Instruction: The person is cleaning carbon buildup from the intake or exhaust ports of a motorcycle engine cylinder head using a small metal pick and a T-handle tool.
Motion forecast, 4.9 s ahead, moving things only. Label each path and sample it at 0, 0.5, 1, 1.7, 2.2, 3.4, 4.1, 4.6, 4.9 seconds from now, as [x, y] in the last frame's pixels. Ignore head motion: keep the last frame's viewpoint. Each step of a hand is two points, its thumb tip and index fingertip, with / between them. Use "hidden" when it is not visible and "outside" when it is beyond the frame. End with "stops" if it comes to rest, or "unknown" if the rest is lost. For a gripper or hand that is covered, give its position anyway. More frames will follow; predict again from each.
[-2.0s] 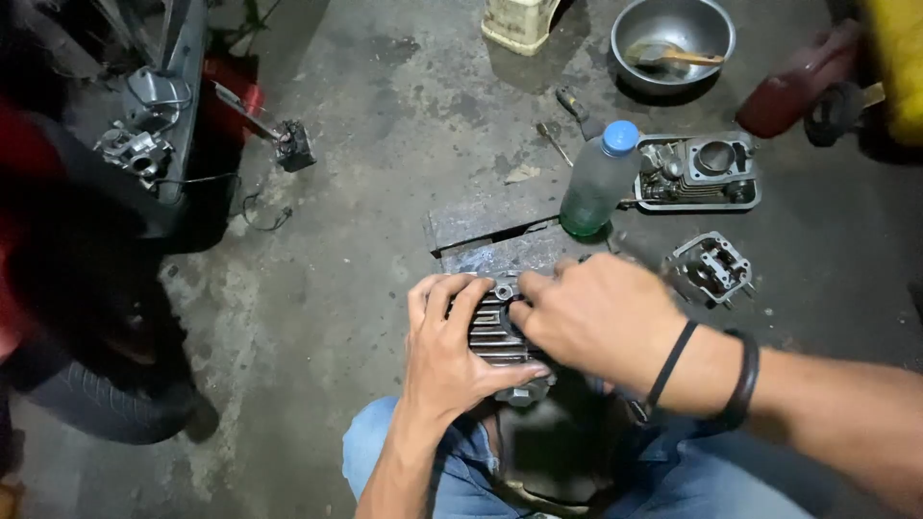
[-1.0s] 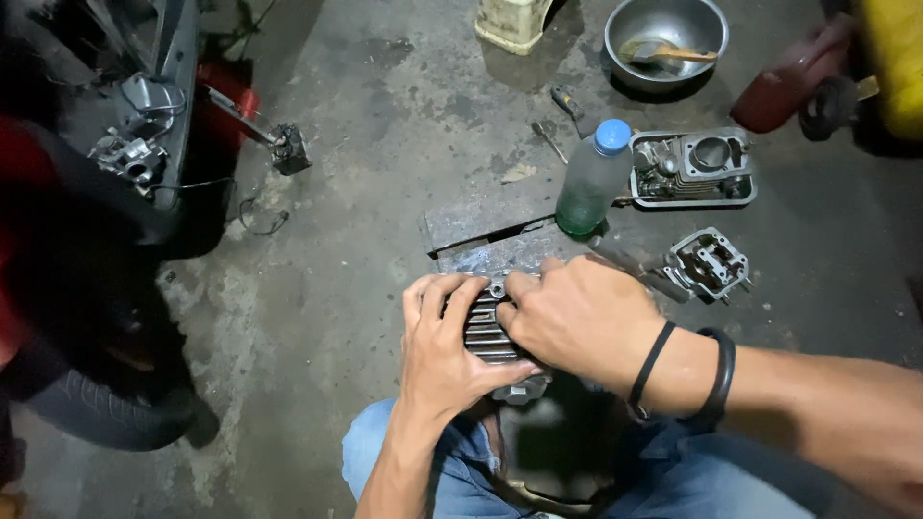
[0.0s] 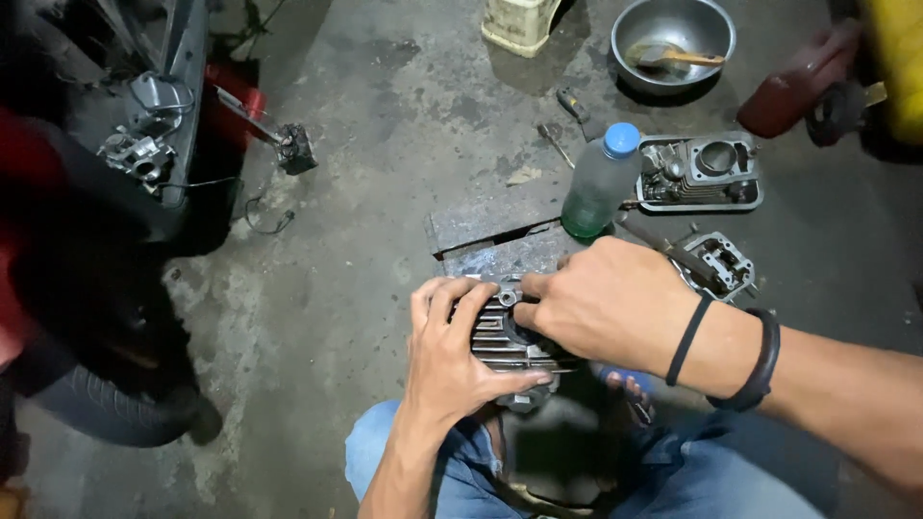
finned metal cylinder head: [509, 339] [510, 336] [509, 340] [510, 339] [508, 338] [505, 338] [518, 323] stops
T-handle tool with thin metal shaft: [666, 248] [661, 259] [669, 258] [676, 255] [673, 257] [669, 289] [628, 301] [650, 287] [695, 313]
left hand: [551, 379]/[498, 289] [550, 371]/[496, 287] [553, 379]/[498, 289] [553, 378]/[496, 289] [551, 377]/[497, 288] [537, 369]/[496, 284] [544, 359]/[489, 276] [548, 367]/[492, 278] [551, 366]/[494, 281]
right hand: [552, 302]/[553, 313] [552, 300]/[552, 309] [559, 303]/[552, 313] [563, 300]/[556, 311] [557, 303]/[551, 315] [542, 335]/[553, 306] [599, 330]/[581, 298] [627, 295]/[612, 276] [606, 310]/[602, 304]

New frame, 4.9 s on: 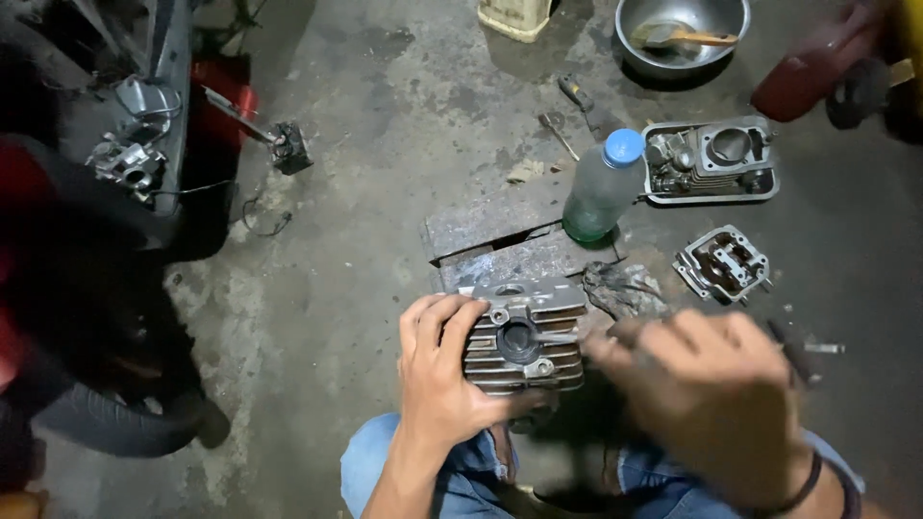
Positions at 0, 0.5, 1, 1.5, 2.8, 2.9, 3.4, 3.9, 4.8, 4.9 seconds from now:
finned metal cylinder head: [519, 347] [517, 344] [508, 350] stops
T-handle tool with thin metal shaft: [707, 343] [682, 363] [656, 325] [646, 303] [672, 302] [680, 291] [693, 289] [685, 293] [680, 268] [678, 275]
right hand: [608, 337]/[604, 330] [562, 350]/[574, 359] [571, 354]/[559, 357] [553, 359]/[549, 344] [554, 349]/[555, 335] [556, 348]/[560, 336] [589, 371]/[562, 339] [562, 348]/[561, 336] [568, 340]/[558, 324] [562, 339]/[558, 326]

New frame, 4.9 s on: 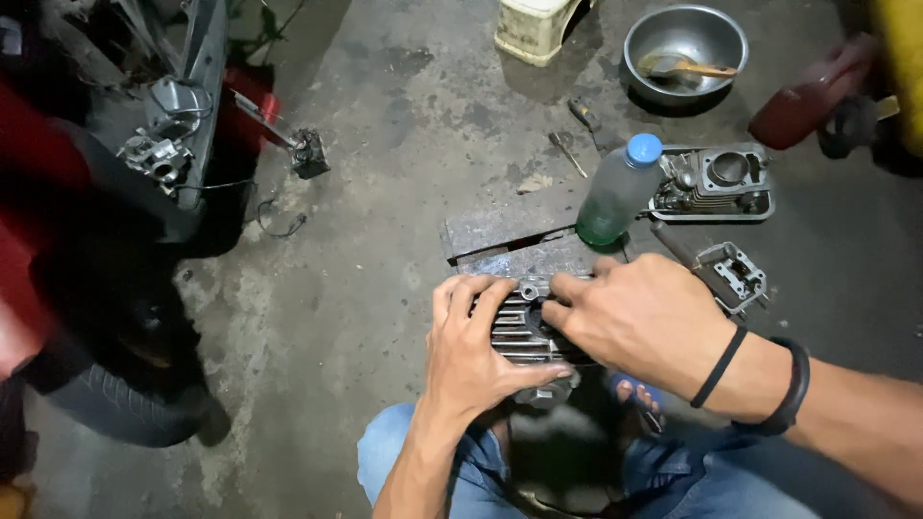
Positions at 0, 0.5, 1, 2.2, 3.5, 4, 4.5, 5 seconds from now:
left hand: [565, 371]/[514, 287] [562, 371]/[512, 287] [562, 378]/[514, 290] [561, 380]/[514, 290] [562, 386]/[515, 291] stops
right hand: [581, 319]/[577, 307] [587, 316]/[578, 307] [589, 319]/[575, 311] [591, 319]/[580, 310] [589, 324]/[582, 317] [593, 334]/[578, 318] stops

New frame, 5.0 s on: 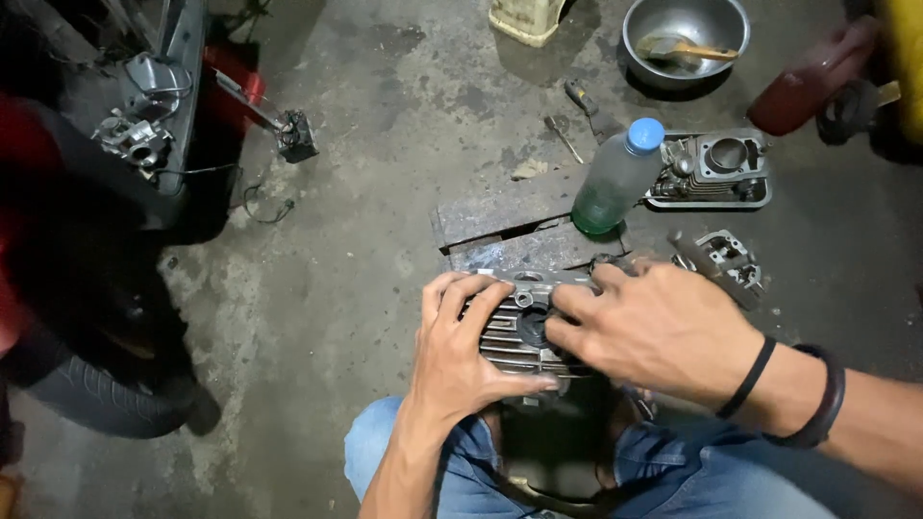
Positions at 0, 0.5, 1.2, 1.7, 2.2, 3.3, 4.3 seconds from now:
finned metal cylinder head: [524, 333] [524, 333] [532, 327] [531, 338] [536, 343] [529, 366] [537, 339]
T-handle tool with thin metal shaft: [707, 267] [704, 266] [654, 293] [614, 302] [613, 303] [612, 388] [626, 308]
left hand: [555, 388]/[509, 289] [556, 384]/[509, 289] [558, 368]/[507, 277] [533, 389]/[510, 289] [532, 407]/[511, 296] [531, 460]/[510, 382] [543, 398]/[510, 303]
right hand: [587, 331]/[579, 316] [596, 337]/[578, 318] [622, 308]/[600, 279] [590, 340]/[587, 292] [599, 337]/[588, 302] [608, 428]/[606, 384] [599, 335]/[604, 305]

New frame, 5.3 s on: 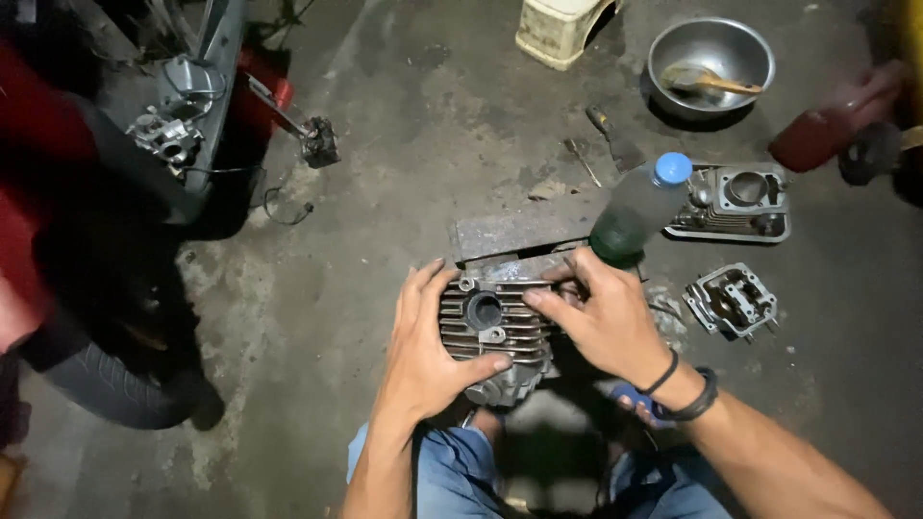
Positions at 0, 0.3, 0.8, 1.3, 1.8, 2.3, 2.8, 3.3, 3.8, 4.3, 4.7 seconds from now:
finned metal cylinder head: [489, 329] [488, 334] [493, 332] [509, 323] [537, 315] [532, 307] [526, 307] [522, 314] [532, 314] [527, 315] [520, 315]
T-handle tool with thin metal shaft: [571, 287] [574, 308] [579, 308] [591, 284] [617, 267] [628, 266] [664, 241] [709, 278] [817, 265] [668, 287] [618, 266]
left hand: [514, 369]/[459, 272] [506, 386]/[462, 279] [512, 386]/[467, 280] [521, 381]/[473, 281] [564, 356]/[499, 276] [564, 354]/[496, 271] [559, 348]/[493, 266] [552, 353]/[491, 273] [560, 359]/[496, 271] [560, 354]/[495, 270] [558, 350]/[493, 272]
right hand: [532, 300]/[546, 282] [545, 327]/[559, 307] [552, 326]/[563, 308] [564, 296]/[570, 276] [599, 281]/[602, 259] [657, 242]/[610, 242] [698, 230]/[681, 228] [761, 265]/[782, 251] [779, 225]/[814, 186] [591, 293]/[581, 285] [555, 291]/[564, 284]

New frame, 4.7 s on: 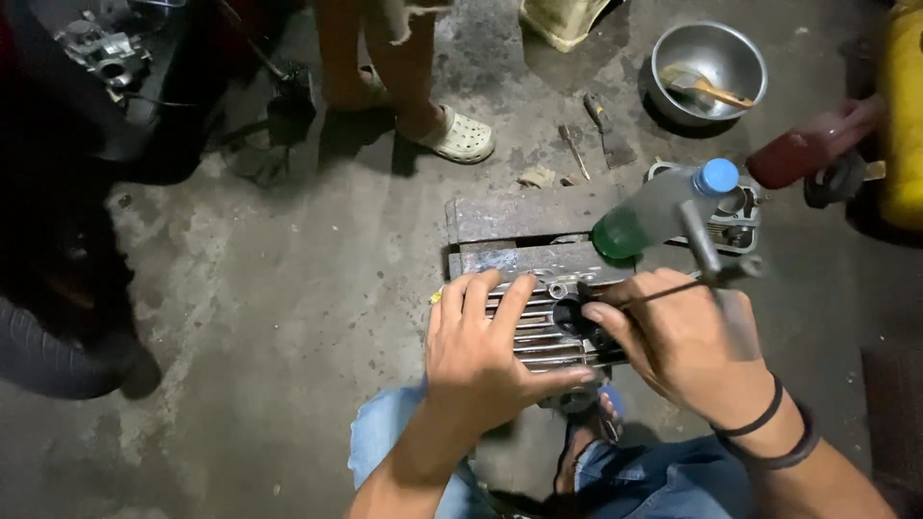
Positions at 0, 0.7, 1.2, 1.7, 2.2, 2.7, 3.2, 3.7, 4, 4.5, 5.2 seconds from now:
finned metal cylinder head: [555, 329] [558, 331] [565, 336] [588, 349] [589, 350] [591, 348] [588, 348] [588, 346] [589, 344] [591, 339] [589, 337]
T-handle tool with thin metal shaft: [671, 291] [702, 291] [680, 337] [693, 363] [698, 369] [709, 379] [711, 368] [701, 369] [724, 392] [747, 375] [721, 421]
left hand: [594, 371]/[528, 278] [596, 377]/[533, 281] [625, 373]/[558, 288] [649, 375]/[587, 297] [635, 394]/[591, 306] [649, 387]/[586, 298] [640, 391]/[588, 299] [636, 387]/[580, 298] [626, 385]/[582, 296] [635, 382]/[580, 291] [632, 382]/[576, 287]
right hand: [595, 307]/[607, 301] [616, 299]/[632, 308] [604, 326]/[623, 327] [624, 337]/[633, 335] [624, 339]/[629, 339] [627, 342]/[628, 338] [633, 339]/[638, 336] [626, 340]/[625, 331] [645, 340]/[644, 342] [654, 341]/[655, 338] [643, 348]/[643, 348]

